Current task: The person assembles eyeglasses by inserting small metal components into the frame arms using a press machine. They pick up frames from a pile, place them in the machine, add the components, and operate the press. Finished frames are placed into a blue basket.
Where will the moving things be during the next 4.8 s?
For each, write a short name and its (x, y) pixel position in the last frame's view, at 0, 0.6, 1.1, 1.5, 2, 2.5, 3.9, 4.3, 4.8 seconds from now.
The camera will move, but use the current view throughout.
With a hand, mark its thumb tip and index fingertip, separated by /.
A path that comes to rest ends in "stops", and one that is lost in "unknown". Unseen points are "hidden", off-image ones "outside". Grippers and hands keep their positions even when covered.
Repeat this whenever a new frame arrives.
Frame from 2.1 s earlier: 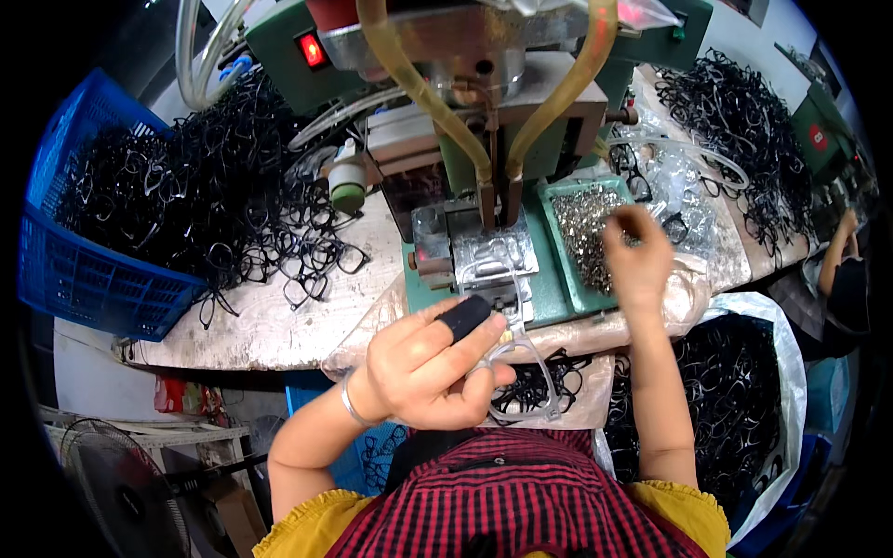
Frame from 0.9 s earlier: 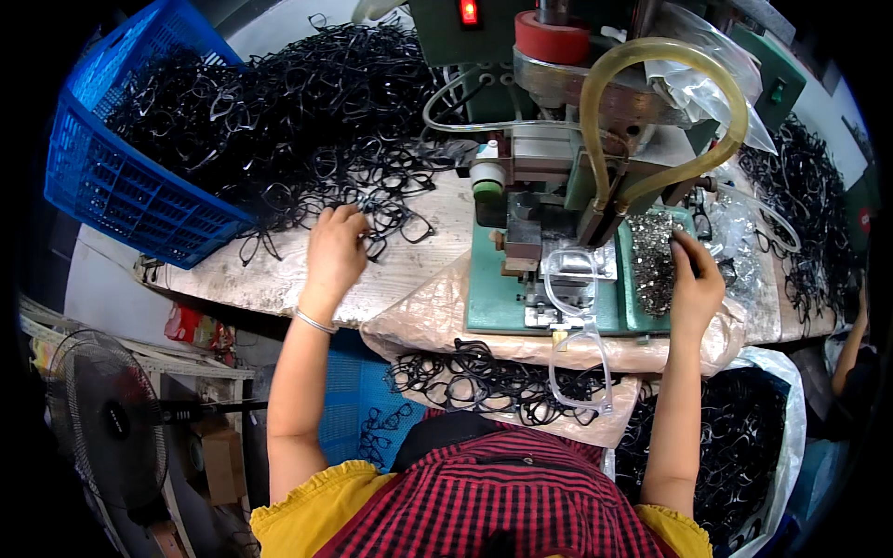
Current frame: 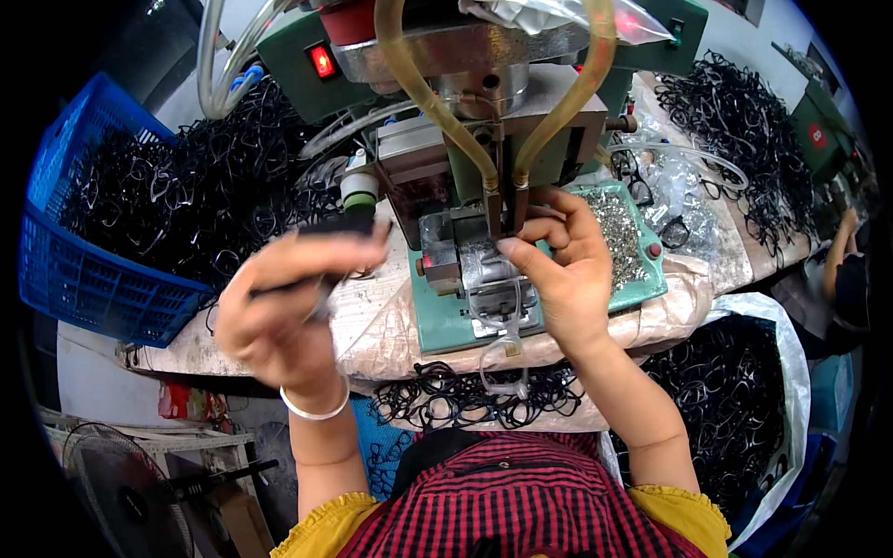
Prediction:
black eyeglass frame: (304, 283) (508, 320) (508, 333) (508, 333) (508, 333) (508, 333) hidden hidden hidden
black eyeglass frame: hidden hidden (315, 269) (338, 261) (345, 258) (314, 278) (509, 331) stops
left hand: (243, 330)/(325, 289) (564, 410)/(517, 379) (459, 353)/(433, 329) (338, 263)/(343, 258) (355, 276)/(353, 268) (303, 276)/(309, 261) (522, 315)/(545, 339) (338, 260)/(337, 243) (358, 264)/(362, 255)
right hand: (509, 244)/(530, 192) (614, 231)/(618, 222) (600, 235)/(606, 224) (605, 225)/(606, 219) (639, 263)/(640, 252) (523, 245)/(545, 196) (592, 237)/(586, 221) (604, 230)/(602, 220) (646, 295)/(647, 284)

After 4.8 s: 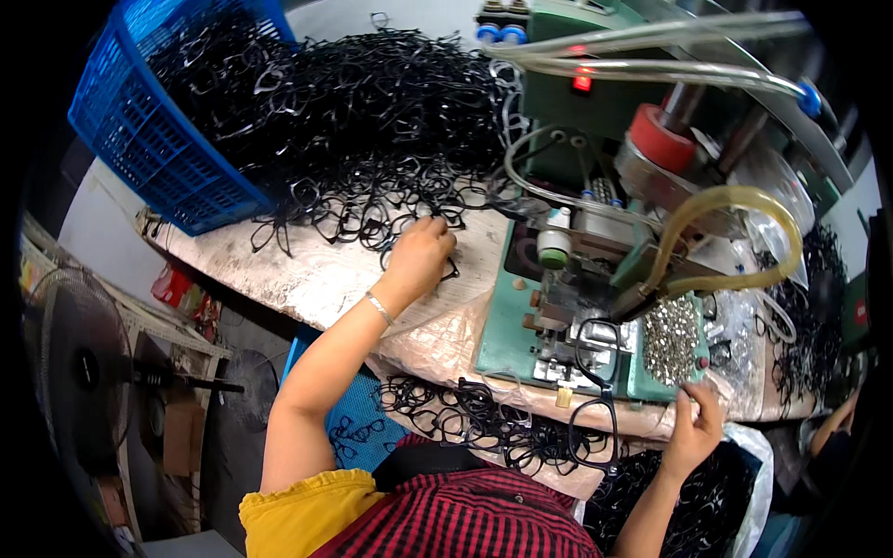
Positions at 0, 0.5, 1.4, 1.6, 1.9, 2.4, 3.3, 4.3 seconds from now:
black eyeglass frame: hidden (426, 256) (550, 309) (574, 377) (585, 329) (573, 317) (581, 368) (532, 367)
black eyeglass frame: (421, 251) (443, 275) (558, 402) (586, 416) (613, 416) (595, 407) (599, 399) (599, 399)
left hand: (441, 253)/(449, 247) (447, 266)/(436, 260) (495, 448)/(511, 408) (561, 433)/(592, 418) (599, 455)/(604, 451) (563, 429)/(588, 434) (577, 366)/(578, 346) (538, 379)/(546, 368)
right hand: (682, 398)/(687, 389) (625, 319)/(656, 290) (668, 373)/(682, 363) (669, 353)/(677, 352) (668, 350)/(672, 349) (694, 333)/(693, 329) (673, 333)/(677, 326) (618, 312)/(642, 276)

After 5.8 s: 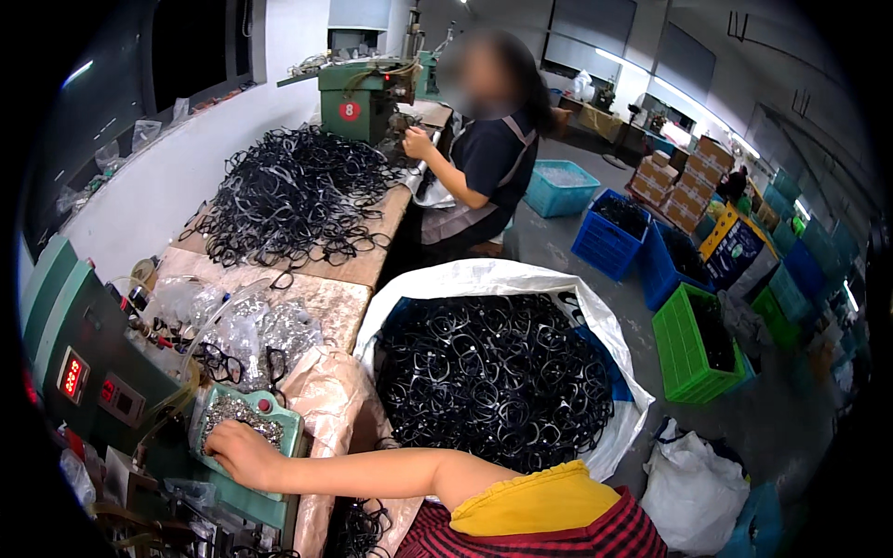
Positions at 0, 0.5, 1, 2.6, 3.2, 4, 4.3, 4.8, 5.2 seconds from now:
right hand: (222, 456)/(215, 451) (212, 503)/(188, 480) (192, 532)/(165, 488) (226, 451)/(225, 444) (216, 501)/(207, 494) (201, 524)/(190, 510) (199, 515)/(187, 504) (203, 537)/(167, 487) (281, 442)/(279, 431)

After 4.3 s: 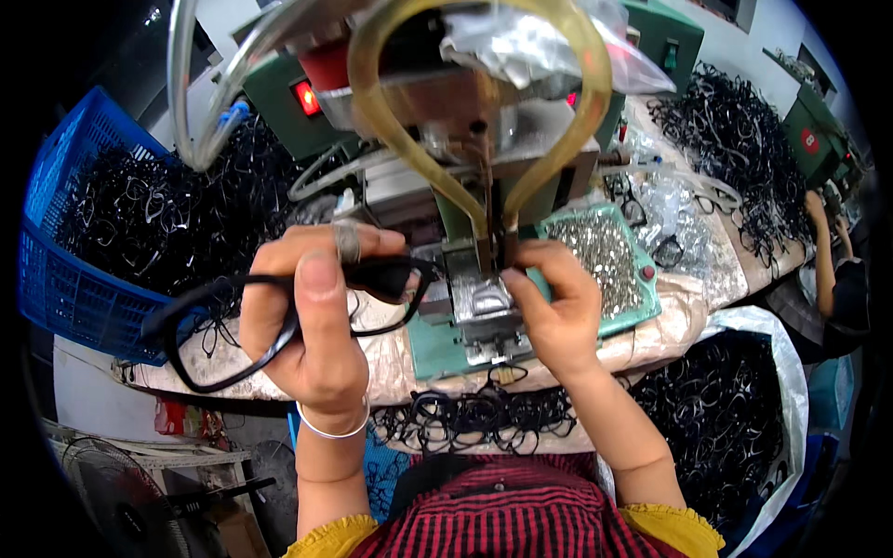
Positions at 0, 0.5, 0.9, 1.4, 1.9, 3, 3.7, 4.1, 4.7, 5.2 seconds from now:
black eyeglass frame: (290, 307) (310, 309) (494, 366) (506, 371) (504, 366) (504, 366) hidden hidden hidden hidden
bunch of black eyeglass frames: (474, 420) (474, 420) (474, 420) (474, 420) (499, 412) hidden hidden hidden hidden hidden
black eyeglass frame: hidden hidden (339, 290) (339, 290) (339, 290) (317, 360) (333, 367) (488, 362) (499, 369) (493, 381)
left hand: (298, 258)/(341, 239) (311, 266)/(347, 253) (510, 344)/(524, 365) (526, 334)/(539, 358) (515, 440)/(492, 399) (239, 369)/(270, 359) (415, 320)/(382, 321) (542, 428)/(509, 415) (546, 438)/(492, 417) (294, 235)/(266, 223)
right hand: (511, 274)/(513, 254) (502, 297)/(527, 226) (617, 306)/(628, 299) (583, 264)/(583, 252) (623, 256)/(620, 245) (514, 272)/(531, 228) (505, 319)/(523, 236) (603, 283)/(612, 276) (590, 254)/(587, 243) (608, 272)/(602, 258)

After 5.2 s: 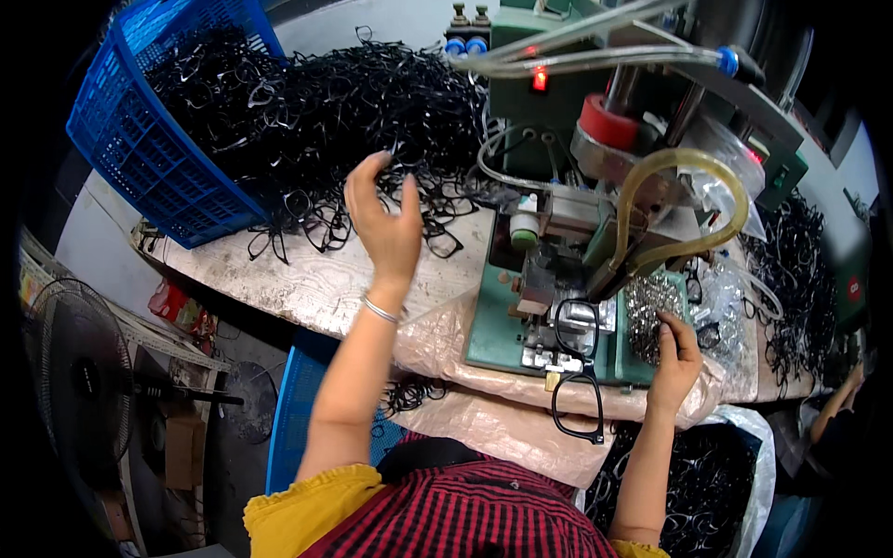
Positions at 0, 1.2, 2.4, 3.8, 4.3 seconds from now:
black eyeglass frame: hidden (473, 211) (559, 397) (581, 369) (581, 369)
black eyeglass frame: hidden hidden hidden (412, 230) (422, 249)
left hand: (409, 181)/(389, 158) (481, 184)/(503, 190) (570, 364)/(580, 385) (415, 238)/(407, 237) (426, 235)/(437, 233)
right hand: (662, 329)/(661, 316) (597, 290)/(618, 253) (622, 336)/(634, 298) (662, 307)/(663, 299) (649, 320)/(654, 309)

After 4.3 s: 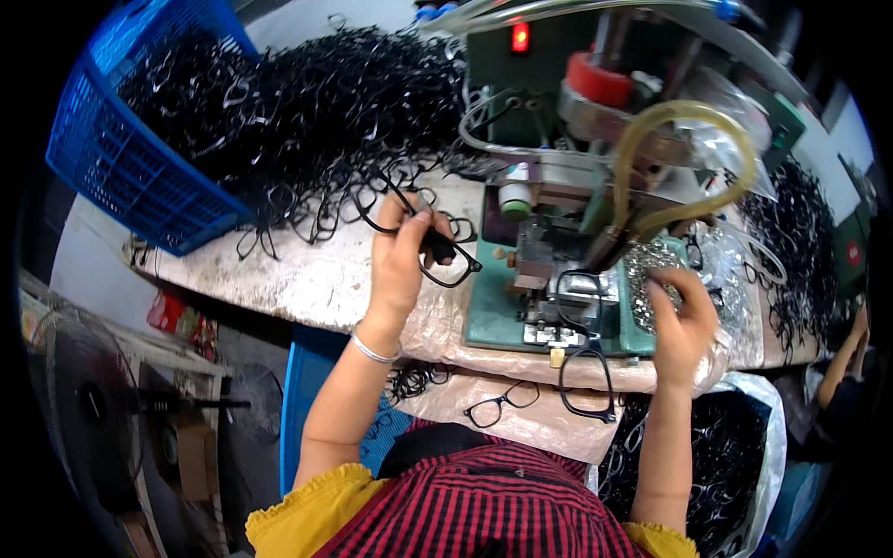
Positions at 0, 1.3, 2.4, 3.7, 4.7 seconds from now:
black eyeglass frame: (416, 230) (561, 316) (603, 338) hidden hidden
left hand: (419, 214)/(429, 211) (596, 303)/(619, 336) outside outside/(645, 553) (412, 209)/(409, 204)
right hand: (653, 289)/(657, 278) (674, 275)/(680, 273) (673, 298)/(672, 293) (669, 307)/(667, 306) (663, 325)/(666, 317)

